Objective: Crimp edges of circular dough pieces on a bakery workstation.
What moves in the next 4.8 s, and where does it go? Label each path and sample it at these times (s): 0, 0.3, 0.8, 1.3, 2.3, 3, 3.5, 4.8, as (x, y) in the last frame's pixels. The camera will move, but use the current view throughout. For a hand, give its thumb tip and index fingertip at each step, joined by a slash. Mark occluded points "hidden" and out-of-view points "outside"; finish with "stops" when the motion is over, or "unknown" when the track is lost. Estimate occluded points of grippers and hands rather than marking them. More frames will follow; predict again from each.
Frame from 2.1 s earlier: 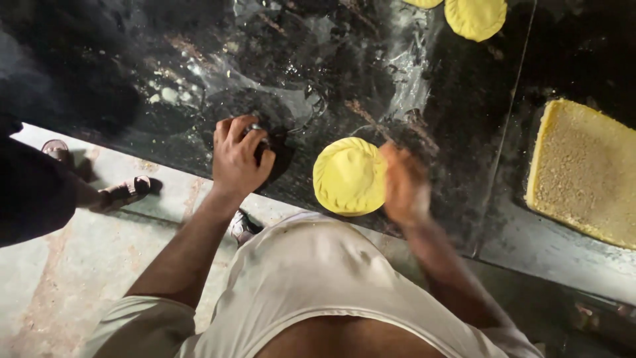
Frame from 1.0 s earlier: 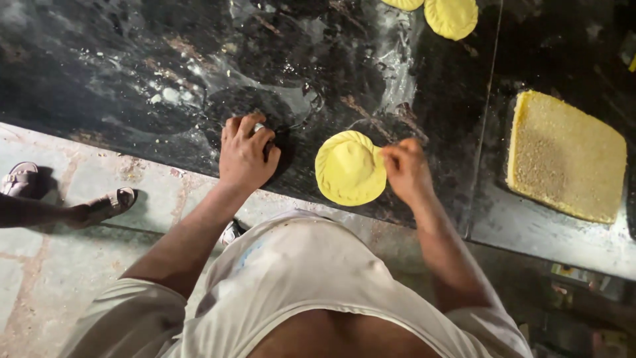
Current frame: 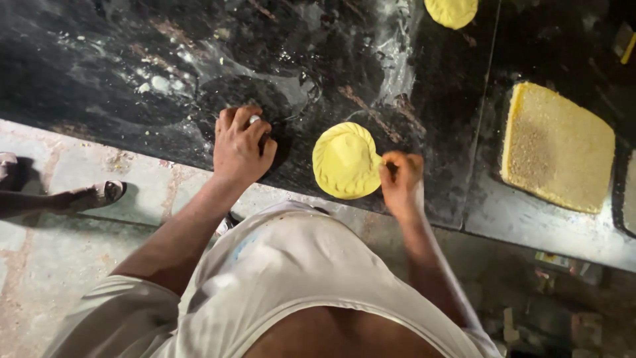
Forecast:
round yellow filled dough piece: (347, 160) (345, 160) (343, 160) (343, 158) (344, 159) (349, 166) (359, 166) (352, 165)
right hand: (379, 167)/(379, 165) (368, 180)/(370, 170) (360, 192)/(370, 174) (357, 197)/(368, 180) (358, 187)/(365, 185) (363, 157)/(370, 135) (372, 120)/(367, 115) (379, 157)/(380, 150)

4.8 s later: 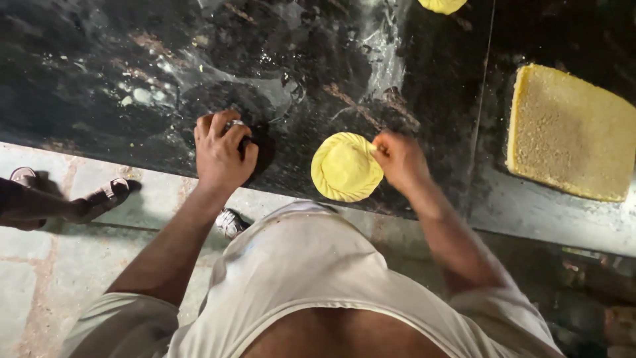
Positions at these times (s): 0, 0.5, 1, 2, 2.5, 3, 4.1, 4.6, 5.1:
left hand: (252, 143)/(250, 135) (253, 144)/(251, 136) (252, 144)/(251, 136) (251, 145)/(252, 136) (250, 148)/(252, 137) (249, 148)/(251, 138) (246, 150)/(249, 141) (253, 155)/(256, 148) (251, 155)/(253, 147)
right hand: (374, 158)/(375, 151) (379, 167)/(381, 161) (379, 175)/(383, 167) (376, 185)/(383, 181) (373, 190)/(381, 187) (371, 195)/(379, 192) (369, 217)/(368, 203) (375, 212)/(373, 191) (363, 221)/(366, 194)

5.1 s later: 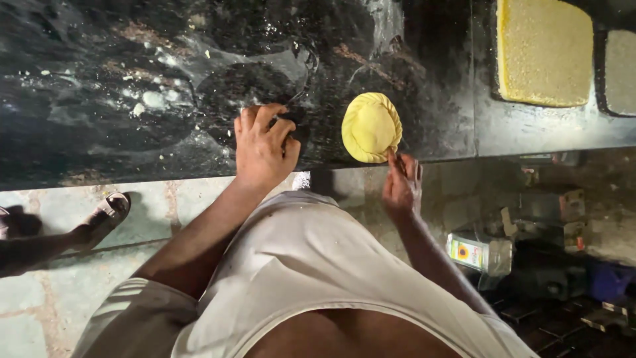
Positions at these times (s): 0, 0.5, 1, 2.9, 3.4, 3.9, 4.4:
left hand: (289, 138)/(291, 129) (289, 133)/(289, 121) (289, 131)/(287, 116) (283, 118)/(255, 86) (286, 111)/(255, 79) (288, 112)/(260, 77) (296, 114)/(274, 85)
right hand: (394, 175)/(393, 149) (430, 83)/(429, 62) (371, 97)/(370, 75) unknown

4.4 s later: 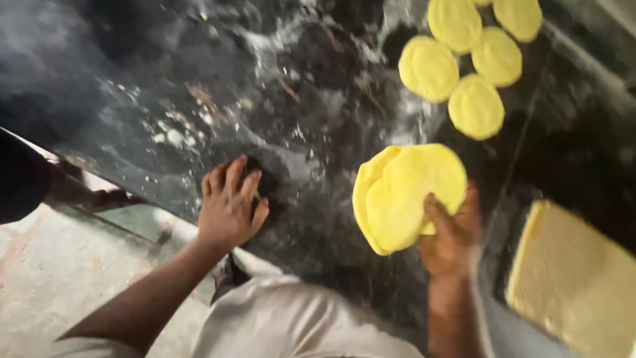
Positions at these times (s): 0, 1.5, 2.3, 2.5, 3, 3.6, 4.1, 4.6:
round yellow filled dough piece: (407, 196) (359, 233) (344, 231) (351, 233) (362, 229) (366, 224) (369, 230) (369, 230)
left hand: (265, 204)/(259, 172) (262, 211)/(261, 189) (255, 211)/(252, 191) (257, 212)/(254, 193) (258, 210)/(255, 192) (256, 206)/(254, 190) (265, 205)/(264, 189) (264, 205)/(264, 191)
right hand: (417, 201)/(432, 172) (335, 263)/(340, 241) (312, 230)/(331, 215) (326, 217)/(339, 206) (366, 205)/(371, 209) (401, 219)/(389, 203) (406, 250)/(400, 228) (390, 270)/(386, 252)

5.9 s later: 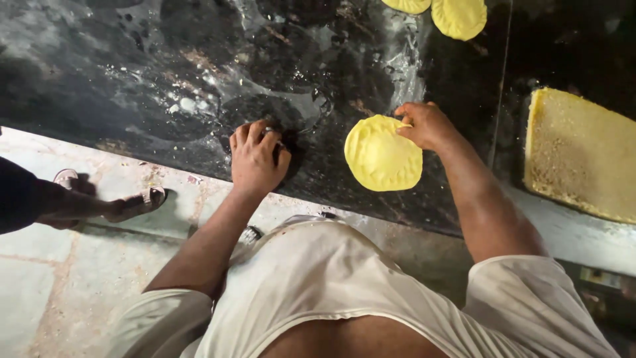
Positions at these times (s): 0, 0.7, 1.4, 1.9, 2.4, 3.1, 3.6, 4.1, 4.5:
right hand: (398, 126)/(396, 112) (405, 136)/(406, 123) (413, 155)/(410, 150) (416, 165)/(410, 155) (410, 172)/(411, 160) (411, 172)/(421, 166) (410, 181)/(419, 177) (403, 187)/(410, 185) (415, 166)/(423, 169)

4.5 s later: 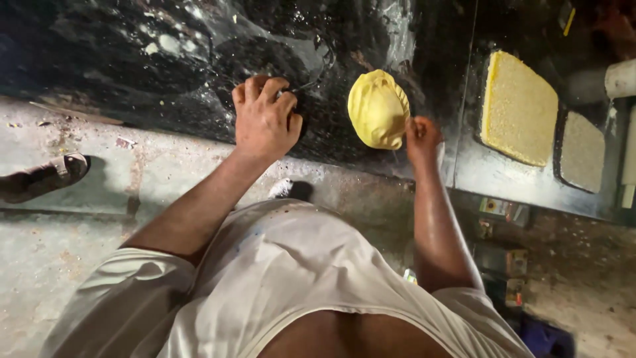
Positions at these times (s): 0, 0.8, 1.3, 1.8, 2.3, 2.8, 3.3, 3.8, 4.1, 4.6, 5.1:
round yellow filled dough piece: (379, 109) (409, 120) (403, 120) (391, 123) (389, 123) (388, 123) (387, 122) (385, 122) (390, 123) stops
left hand: (294, 112)/(292, 102) (294, 105)/(290, 91) (289, 102)/(288, 87) (286, 102)/(284, 91) (284, 102)/(281, 94) (287, 102)/(285, 95) (287, 104)/(285, 96) (286, 104)/(282, 96) (287, 106)/(284, 99) (291, 106)/(287, 102) (294, 108)/(292, 102)
right hand: (404, 122)/(410, 125) (425, 93)/(424, 71) (436, 102)/(432, 87) (412, 110)/(412, 100) (411, 114)/(411, 103) (412, 119)/(415, 108) (415, 123)/(419, 113) (414, 129)/(418, 120) (412, 147)/(416, 136) (410, 154)/(413, 139) (404, 156)/(410, 146)

